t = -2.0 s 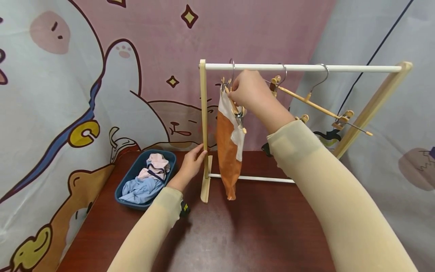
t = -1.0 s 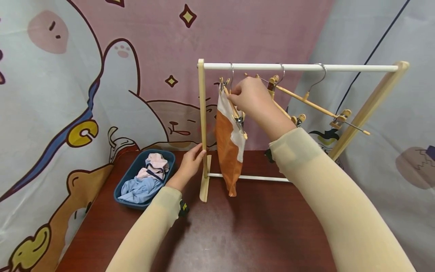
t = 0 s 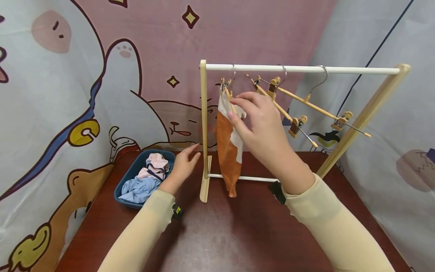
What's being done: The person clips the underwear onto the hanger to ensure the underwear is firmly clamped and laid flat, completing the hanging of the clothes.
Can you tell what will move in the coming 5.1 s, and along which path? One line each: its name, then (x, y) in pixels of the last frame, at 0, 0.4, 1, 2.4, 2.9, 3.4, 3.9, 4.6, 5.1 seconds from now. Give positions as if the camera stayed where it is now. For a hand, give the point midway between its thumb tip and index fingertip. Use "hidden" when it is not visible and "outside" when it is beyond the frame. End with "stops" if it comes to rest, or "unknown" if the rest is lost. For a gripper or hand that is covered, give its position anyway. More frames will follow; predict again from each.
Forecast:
left hand: (203, 148) (173, 153) (129, 176) (125, 187) stops
right hand: (234, 107) (206, 141) (178, 190) (150, 194) (157, 192) (159, 192) (157, 202) (165, 185) (169, 186)

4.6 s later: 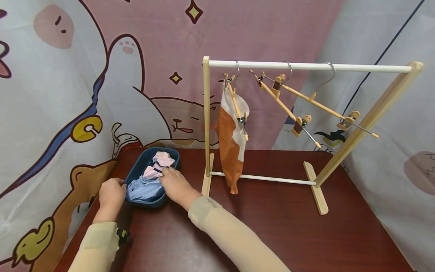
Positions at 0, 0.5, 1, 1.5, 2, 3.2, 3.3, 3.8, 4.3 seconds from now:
light blue boxer shorts: (144, 190) (146, 191) (150, 187) (155, 180) (158, 168) (188, 153) (192, 159) (194, 185) (200, 199)
right hand: (167, 182) (171, 184) (169, 170) (167, 153) (162, 135) (187, 99) (189, 106) (194, 145) (209, 173)

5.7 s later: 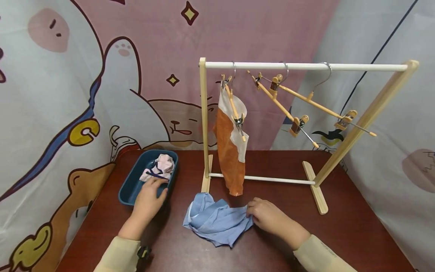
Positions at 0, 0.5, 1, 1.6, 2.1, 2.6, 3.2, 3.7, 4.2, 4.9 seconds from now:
light blue boxer shorts: (217, 221) (227, 216) (228, 216) (229, 217) (229, 218) (229, 215) stops
left hand: (171, 185) (204, 205) (212, 211) (212, 210) (209, 208) (202, 202) (197, 194) (195, 195) (193, 192) (190, 202)
right hand: (256, 217) (273, 210) (251, 198) (234, 195) (242, 191) (264, 189) (274, 185) (278, 187) (280, 193) (278, 201)

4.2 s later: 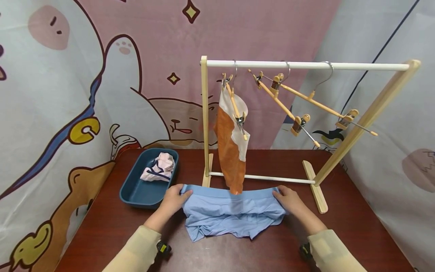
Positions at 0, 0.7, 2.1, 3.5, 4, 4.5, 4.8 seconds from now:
left hand: (194, 191) (191, 201) (190, 216) (210, 209) (209, 208) (224, 233) (223, 241)
right hand: (280, 192) (278, 200) (282, 212) (262, 214) (262, 213) (250, 227) (251, 243)

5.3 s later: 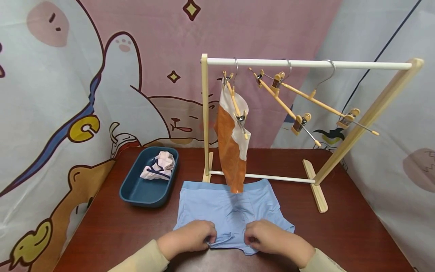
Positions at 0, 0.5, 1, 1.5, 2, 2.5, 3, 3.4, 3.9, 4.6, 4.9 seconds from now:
left hand: (213, 248) (224, 247) (219, 249) (210, 241) (201, 239) (208, 215) (206, 212) (217, 206) (213, 208) (194, 195) (195, 196)
right hand: (254, 246) (269, 242) (267, 241) (265, 240) (259, 236) (258, 215) (259, 209) (254, 205) (256, 210) (270, 190) (268, 188)

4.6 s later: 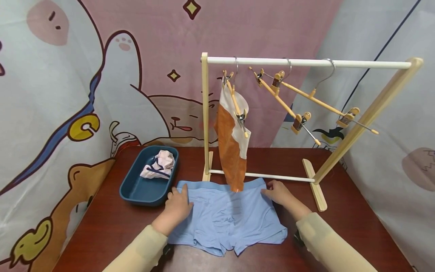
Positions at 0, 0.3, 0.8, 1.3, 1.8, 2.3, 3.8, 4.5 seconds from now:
left hand: (193, 194) (195, 195) (190, 190) (189, 187) (189, 204) (186, 239) (169, 231) (220, 242)
right hand: (270, 189) (268, 187) (272, 188) (271, 190) (280, 218) (288, 230) stops

